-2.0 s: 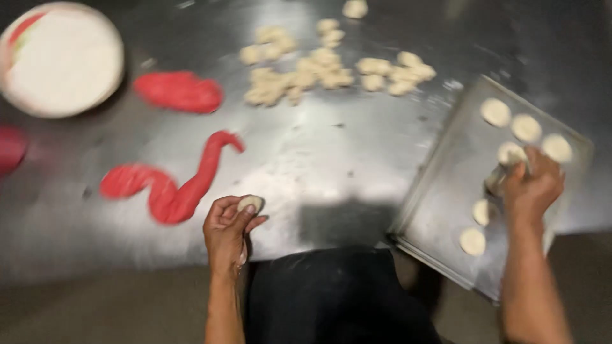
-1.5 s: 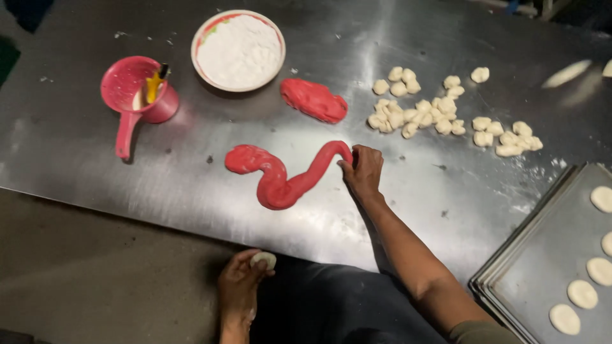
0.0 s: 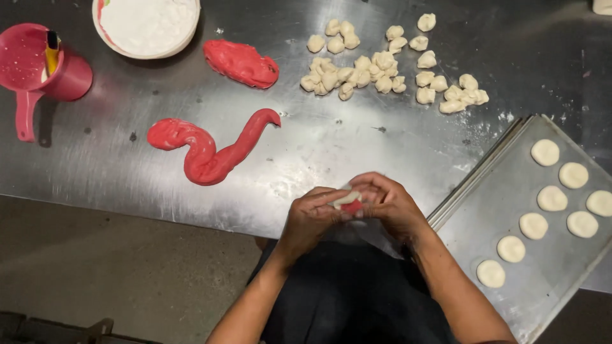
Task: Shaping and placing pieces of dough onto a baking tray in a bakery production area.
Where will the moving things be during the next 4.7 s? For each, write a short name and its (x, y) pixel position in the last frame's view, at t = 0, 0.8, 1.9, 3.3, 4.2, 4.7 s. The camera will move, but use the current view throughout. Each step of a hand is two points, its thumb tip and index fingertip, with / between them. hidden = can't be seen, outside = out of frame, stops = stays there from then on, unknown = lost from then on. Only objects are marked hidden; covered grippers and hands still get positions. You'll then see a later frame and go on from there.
left hand: (345, 214)/(346, 195) (345, 196)/(343, 188) (335, 193)/(333, 188) (237, 231)/(244, 214) (255, 219)/(261, 203) (231, 211)/(237, 200)
right hand: (356, 209)/(356, 186) (350, 208)/(345, 183) (340, 201)/(338, 184) (352, 170)/(370, 158) (354, 214)/(349, 202) (341, 169)/(367, 152)

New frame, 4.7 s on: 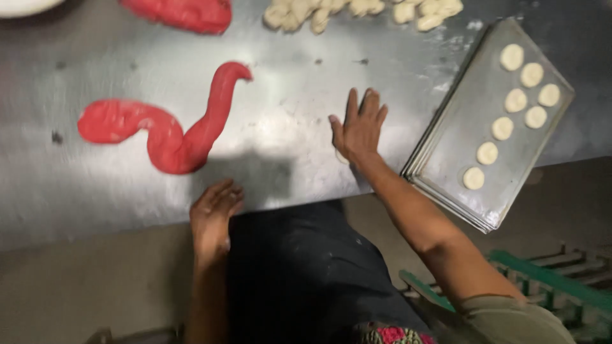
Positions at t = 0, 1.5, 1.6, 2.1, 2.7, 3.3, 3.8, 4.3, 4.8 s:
white dough piece: (344, 153) (494, 97) stops
white dough piece: hidden (291, 25) (292, 16) (333, 166) (158, 255) (229, 175) (331, 167) (348, 155) (333, 153)
left hand: (231, 200)/(231, 185) (318, 46)/(309, 25) (306, 36)/(303, 14) (327, 175)/(326, 158) (163, 259)/(156, 241) (233, 172)/(234, 166) (337, 186)/(334, 158) (354, 162)/(349, 153) (341, 156)/(337, 146)
right hand: (333, 123)/(355, 98) (498, 126)/(505, 113) (479, 142)/(481, 131) (345, 144)/(340, 138) (268, 126)/(265, 113) (296, 153)/(295, 146) (340, 170)/(342, 149) (348, 150)/(346, 146) (347, 163)/(334, 146)

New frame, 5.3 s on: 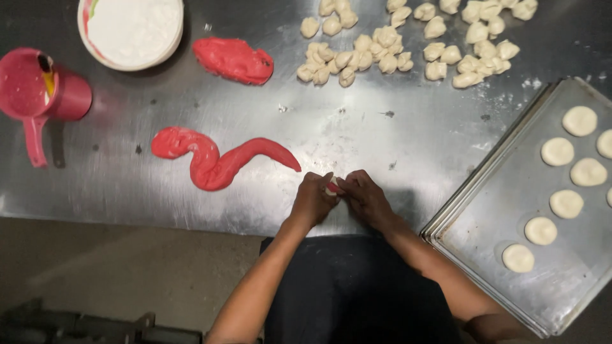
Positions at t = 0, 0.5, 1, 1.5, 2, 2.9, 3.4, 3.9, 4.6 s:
white dough piece: (333, 186) (327, 191) (336, 191) (349, 194) (347, 196) (354, 203) (605, 219) hidden hidden
left hand: (339, 198)/(333, 176) (334, 185)/(335, 182) (336, 193)/(340, 185) (299, 184)/(307, 156) (247, 215)/(253, 197) (276, 212)/(280, 201) (325, 202)/(327, 192) (312, 199)/(311, 189) (122, 244)/(127, 235)
right hand: (343, 194)/(336, 180) (334, 199)/(332, 177) (330, 191)/(336, 184) (355, 193)/(357, 191) (356, 200)/(355, 187) (358, 205)/(361, 198) (591, 226)/outside (506, 168)/(507, 167) (143, 60)/(142, 54)

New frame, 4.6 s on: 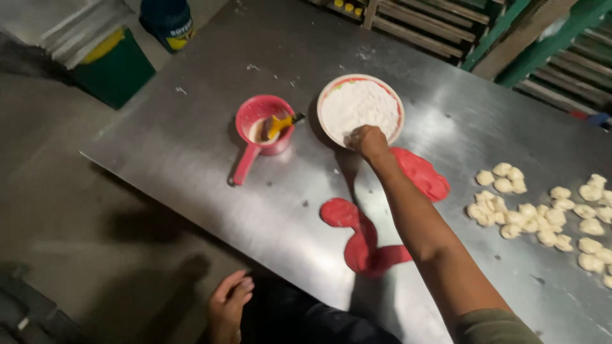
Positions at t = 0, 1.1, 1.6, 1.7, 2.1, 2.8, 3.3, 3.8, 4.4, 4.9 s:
long red dough rope: (363, 250) (363, 250) (363, 250) (363, 250) (363, 250) (363, 250) (382, 260) (408, 262) (407, 259) (395, 246)
left hand: (244, 280)/(244, 271) (349, 253)/(355, 243) (373, 292)/(369, 247) (389, 287)/(382, 246) (363, 298)/(353, 272) (358, 297)/(372, 258) (389, 278)/(402, 256) (427, 277)/(420, 233) (417, 317)/(437, 291) (408, 229)/(411, 206)
right hand: (353, 140)/(354, 135) (499, 292)/(500, 288) (492, 274)/(491, 264) (491, 266)/(487, 261) (474, 271)/(474, 259) (404, 167)/(409, 149) (431, 295)/(434, 275) (422, 275)/(441, 254) (449, 322)/(463, 296) (425, 246)/(444, 234)

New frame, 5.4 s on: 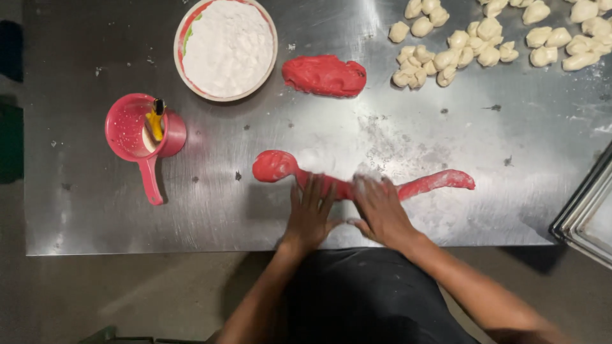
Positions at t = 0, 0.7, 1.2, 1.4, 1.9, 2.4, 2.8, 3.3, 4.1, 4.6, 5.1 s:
long red dough rope: (344, 189) (407, 190) (402, 166) (395, 147) (443, 186) (457, 142) (453, 164) (397, 148) (422, 162) (426, 212) (360, 182)
short red dough strip with thick end: hidden (283, 123) (283, 140) stops
left hand: (343, 221)/(331, 185) (324, 140)/(320, 108) (404, 135)/(386, 100) (393, 126)/(379, 96) (414, 208)/(424, 184) (441, 114)/(423, 83) (432, 202)/(432, 171) (367, 127)/(341, 107) (397, 130)/(368, 107) (405, 224)/(396, 206) (409, 147)/(422, 145)
right hand: (351, 222)/(351, 185) (351, 212)/(362, 181) (399, 143)/(417, 116) (404, 141)/(424, 117) (483, 212)/(484, 187) (496, 121)/(524, 89) (478, 186)/(486, 153) (409, 123)/(432, 84) (451, 155)/(464, 122) (495, 200)/(491, 184) (602, 133)/outside

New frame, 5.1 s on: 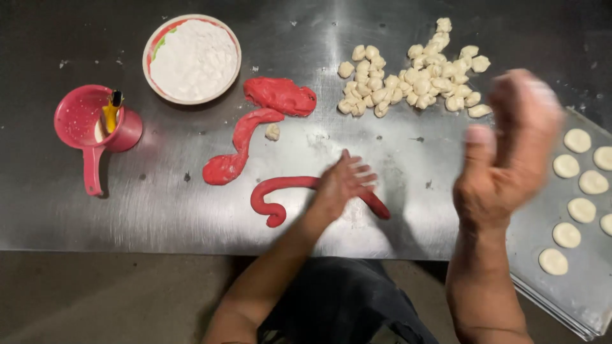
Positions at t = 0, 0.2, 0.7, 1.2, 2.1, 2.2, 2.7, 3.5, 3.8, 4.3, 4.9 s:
long red dough rope: (304, 182) (304, 182) (321, 178) (336, 168) (320, 176) stops
white dough piece: (273, 132) (273, 132) (275, 127) (295, 168) (414, 202) (419, 207) (415, 207) (402, 205) (401, 205) (415, 216) (420, 212)
left hand: (344, 152)/(358, 155) (349, 142)/(357, 145) (278, 129)/(267, 123) (294, 172)/(292, 161) (426, 216)/(415, 192) (428, 218)/(418, 197) (413, 210)/(406, 200) (409, 209)/(406, 197) (400, 208)/(396, 198) (408, 215)/(415, 212) (410, 220)/(411, 192)
right hand: (455, 126)/(479, 95) (378, 192)/(382, 164) (378, 206)/(390, 190) (385, 179)/(391, 173) (422, 207)/(419, 198) (425, 212)/(422, 196) (418, 196)/(410, 194) (408, 201)/(406, 198) (407, 215)/(401, 196) (411, 215)/(416, 212) (421, 213)/(428, 205)

